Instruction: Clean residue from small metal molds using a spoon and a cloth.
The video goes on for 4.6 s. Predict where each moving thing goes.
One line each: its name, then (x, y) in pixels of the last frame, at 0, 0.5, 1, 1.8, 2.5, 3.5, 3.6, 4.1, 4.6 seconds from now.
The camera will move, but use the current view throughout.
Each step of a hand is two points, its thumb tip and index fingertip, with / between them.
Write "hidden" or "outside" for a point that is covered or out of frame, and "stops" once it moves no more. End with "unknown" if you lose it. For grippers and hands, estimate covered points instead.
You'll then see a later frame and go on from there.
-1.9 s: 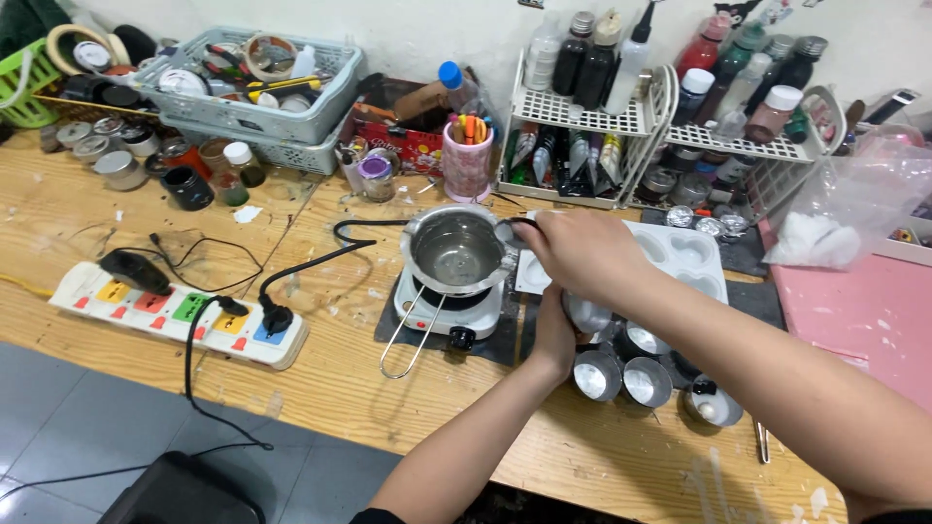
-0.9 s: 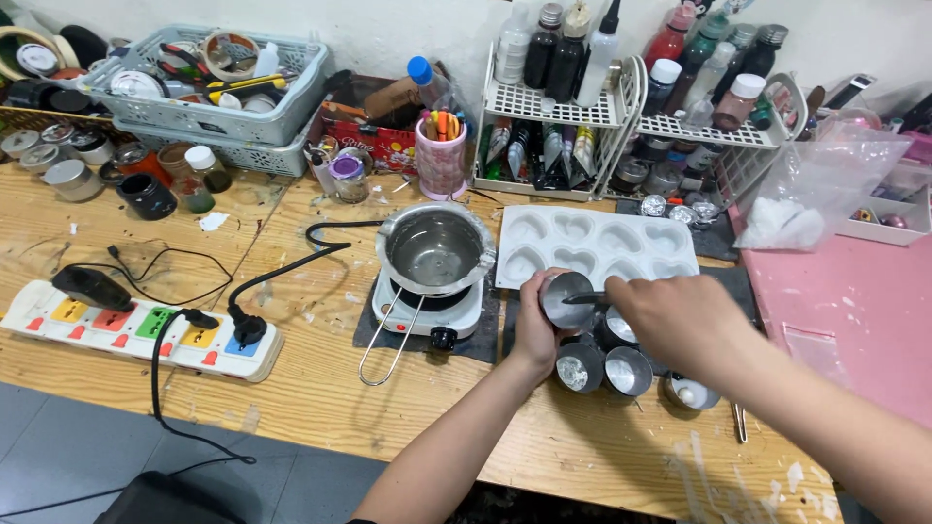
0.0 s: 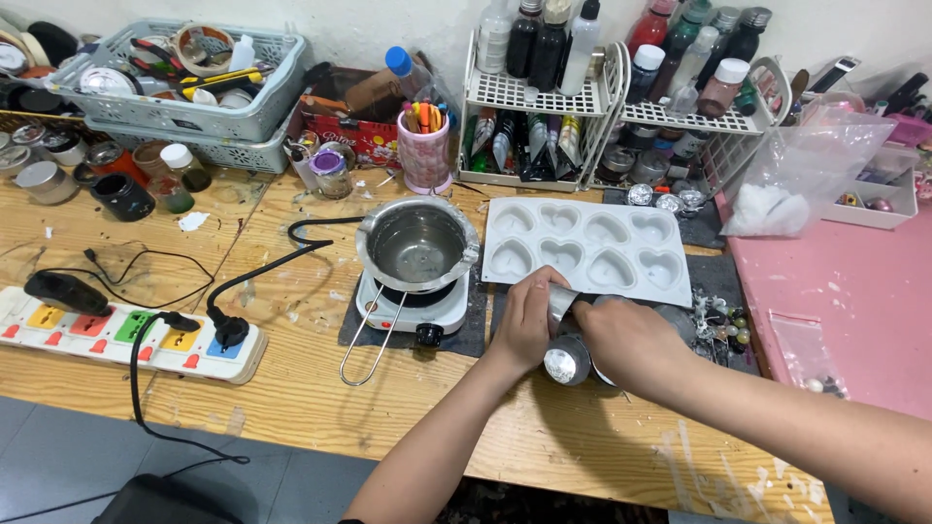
small metal cup mold: (562, 306) (560, 297) (545, 296) (572, 301) (576, 303) (567, 311) (566, 310) (552, 296) (563, 303)
metal spoon: (566, 309) (570, 310) (558, 265) (530, 214) (588, 301) (573, 316) (572, 317) (565, 287) (485, 228)
left hand: (541, 278)/(567, 295) (538, 274)/(568, 288) (509, 274)/(540, 269) (538, 277)/(571, 279) (544, 273)/(580, 279) (545, 290)/(578, 298) (534, 280)/(573, 296) (520, 268)/(556, 283) (526, 269)/(556, 282)
right hand: (599, 332)/(590, 326) (576, 323)/(588, 328) (560, 272)/(578, 307) (550, 225)/(557, 223) (647, 329)/(634, 308) (590, 339)/(598, 338) (580, 334)/(593, 335) (573, 288)/(584, 325) (488, 242)/(515, 238)

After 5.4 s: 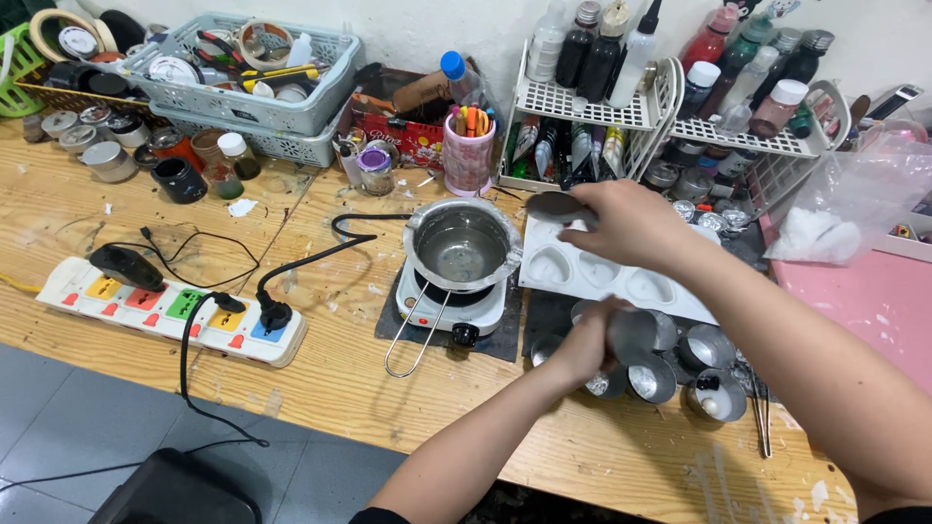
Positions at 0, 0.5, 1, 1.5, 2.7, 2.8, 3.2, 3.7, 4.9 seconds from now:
small metal cup mold: (629, 333) (637, 358) (625, 333) (610, 313) (614, 320) (618, 324) (621, 327) (626, 328) (604, 311)
metal spoon: (556, 207) (547, 262) (552, 199) (557, 193) hidden hidden hidden (636, 348) (525, 232)
left hand: (592, 290)/(620, 303) (630, 314)/(656, 347) (605, 295)/(637, 321) (586, 282)/(620, 295) (589, 282)/(625, 315) (596, 286)/(620, 318) (602, 294)/(622, 329) (609, 301)/(624, 322) (568, 277)/(599, 286)
right hand: (564, 237)/(566, 207) (557, 281)/(558, 260) (548, 230)/(553, 220) (551, 227)/(561, 217) (663, 344)/(666, 344) (664, 348)/(660, 349) (656, 363)/(652, 346) (639, 361)/(648, 366) (526, 250)/(551, 236)

